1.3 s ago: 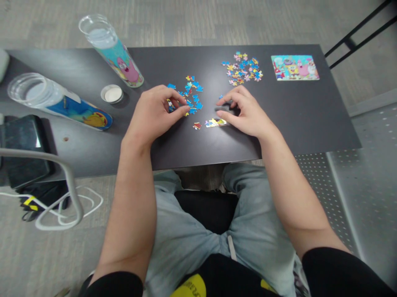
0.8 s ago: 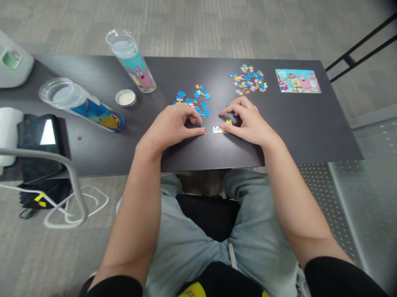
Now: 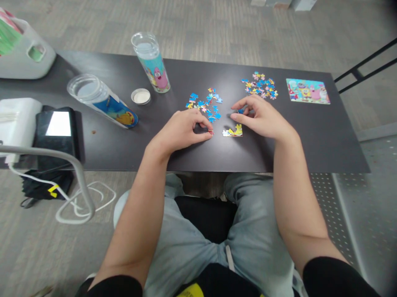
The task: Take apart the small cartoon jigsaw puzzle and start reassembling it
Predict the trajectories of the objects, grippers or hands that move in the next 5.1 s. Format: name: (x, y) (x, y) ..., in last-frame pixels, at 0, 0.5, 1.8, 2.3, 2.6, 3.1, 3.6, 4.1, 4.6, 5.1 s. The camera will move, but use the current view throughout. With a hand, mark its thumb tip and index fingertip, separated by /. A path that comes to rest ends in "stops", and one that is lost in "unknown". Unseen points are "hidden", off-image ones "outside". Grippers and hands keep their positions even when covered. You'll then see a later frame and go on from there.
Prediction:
red and white puzzle piece: (210, 133) (201, 134) (205, 132) stops
left hand: (216, 141)/(209, 135) (199, 131)/(203, 136) (193, 117)/(192, 113) (191, 121)/(192, 118) (195, 129)/(194, 122) (203, 136)/(204, 133) (205, 136)/(203, 132) (180, 112)/(179, 110) (183, 118)/(185, 115) (185, 117)/(187, 114)
right hand: (230, 119)/(232, 113) (223, 115)/(223, 108) (218, 106)/(217, 101) (221, 105)/(219, 103) (220, 106)/(220, 103) (214, 109)/(213, 107) (217, 108)/(217, 105) (220, 103)/(221, 102) (213, 111)/(213, 105) (210, 114)/(212, 110)

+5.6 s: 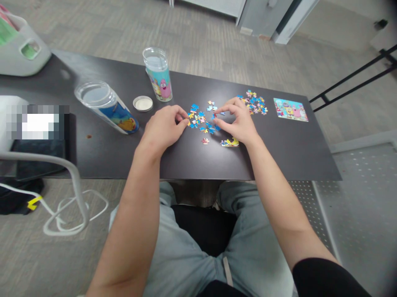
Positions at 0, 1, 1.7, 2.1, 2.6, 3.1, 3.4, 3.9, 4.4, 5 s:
left hand: (187, 124)/(186, 122) (201, 138)/(197, 135) (204, 143)/(199, 136) (203, 147)/(200, 139) (203, 146)/(202, 140) (203, 146)/(202, 140) (206, 142)/(200, 140) (195, 125)/(189, 125) (192, 127)/(191, 122) (189, 125)/(189, 122)
right hand: (213, 121)/(212, 116) (202, 141)/(209, 135) (204, 140)/(210, 132) (202, 141)/(209, 133) (201, 141)/(209, 133) (201, 141)/(209, 133) (207, 127)/(210, 124) (221, 108)/(221, 106) (214, 117)/(217, 118) (217, 120)/(218, 119)

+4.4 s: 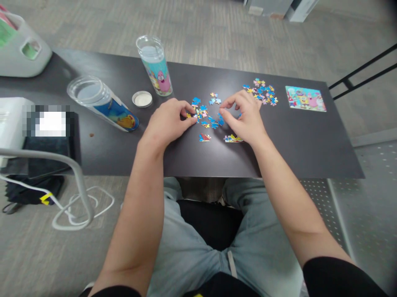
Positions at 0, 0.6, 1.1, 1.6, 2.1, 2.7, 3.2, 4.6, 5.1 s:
pink and white puzzle piece: hidden hidden hidden (217, 110) (224, 133) (223, 138) stops
left hand: (194, 122)/(193, 116) (190, 119)/(190, 116) (201, 118)/(204, 113) (215, 111)/(216, 108) (228, 114)/(211, 117) (222, 145)/(223, 136) (225, 141)/(221, 136) (222, 135)/(221, 136) (218, 133)/(213, 129)
right hand: (216, 111)/(220, 111) (220, 114)/(221, 112) (222, 115)/(221, 113) (215, 115)/(218, 115) (218, 128)/(226, 129) (222, 138)/(231, 132) (222, 138)/(230, 131) (223, 140)/(229, 131) (227, 139)/(228, 131)

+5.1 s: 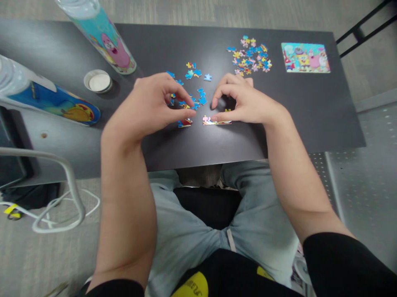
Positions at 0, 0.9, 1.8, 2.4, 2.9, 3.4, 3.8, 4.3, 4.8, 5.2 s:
red and white puzzle piece: (187, 123) (196, 121) (201, 122) (198, 122) (201, 128) (203, 132) stops
blue and red puzzle piece: (181, 125) (189, 121) (191, 122) (192, 123) (195, 128) (197, 133) stops
pink and white puzzle piece: (207, 120) (207, 120) (207, 120) (205, 122) (208, 127) (209, 130) stops
blue and yellow puzzle piece: hidden hidden hidden hidden hidden hidden hidden (183, 103) (214, 98) (229, 109)
left hand: (198, 116)/(193, 112) (199, 126)/(195, 123) (206, 121)/(200, 117) (161, 69)/(155, 75) (159, 89)/(155, 89) (167, 103)/(160, 99) (173, 103)/(166, 99) (186, 109)/(184, 105) (222, 99)/(206, 97) (230, 123)/(216, 99)
right hand: (213, 121)/(214, 112) (208, 123)/(210, 113) (212, 119)/(214, 109) (222, 117)/(229, 107) (224, 131)/(231, 121) (218, 108)/(229, 104) (219, 104)/(227, 86) (222, 102)/(226, 86) (207, 108)/(210, 97) (224, 111)/(229, 104)

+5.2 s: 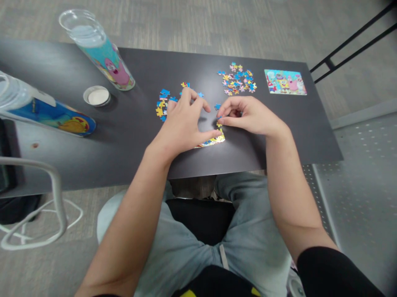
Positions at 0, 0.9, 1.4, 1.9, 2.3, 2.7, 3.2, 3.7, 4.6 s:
yellow puzzle piece: hidden hidden hidden (160, 114) (160, 114) (161, 117) (150, 115) stops
left hand: (221, 137)/(208, 115) (214, 127)/(202, 103) (178, 107)/(160, 98) (159, 117)/(157, 112) (155, 121)/(155, 117) (161, 124)/(160, 116) (147, 120)/(157, 113) (162, 111)/(168, 99) (191, 105)/(193, 97)
right hand: (214, 126)/(219, 120) (213, 129)/(218, 121) (216, 138)/(218, 121) (207, 124)/(216, 115) (184, 126)/(192, 118) (175, 124)/(177, 120) (178, 122)/(171, 116) (204, 104)/(203, 96) (225, 118)/(224, 110)

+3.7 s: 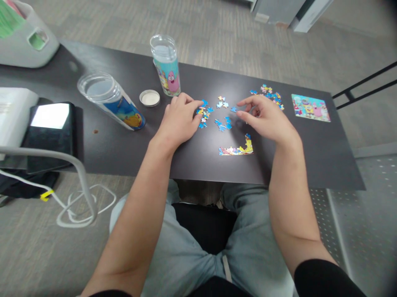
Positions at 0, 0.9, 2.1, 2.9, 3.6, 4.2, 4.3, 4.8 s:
blue puzzle piece: hidden hidden hidden (207, 146) (209, 148) (221, 149) stops
left hand: (198, 117)/(204, 107) (223, 115)/(224, 108) (234, 118)/(237, 115) (219, 147)/(208, 141) (213, 149)/(209, 144) (226, 149)/(222, 143) (230, 150)/(227, 143) (235, 122)/(226, 120)
right hand: (237, 116)/(236, 109) (253, 130)/(251, 123) (252, 131)/(249, 121) (216, 152)/(213, 133) (216, 151)/(211, 130) (244, 120)/(244, 111) (241, 121)/(240, 111) (236, 120)/(235, 115)

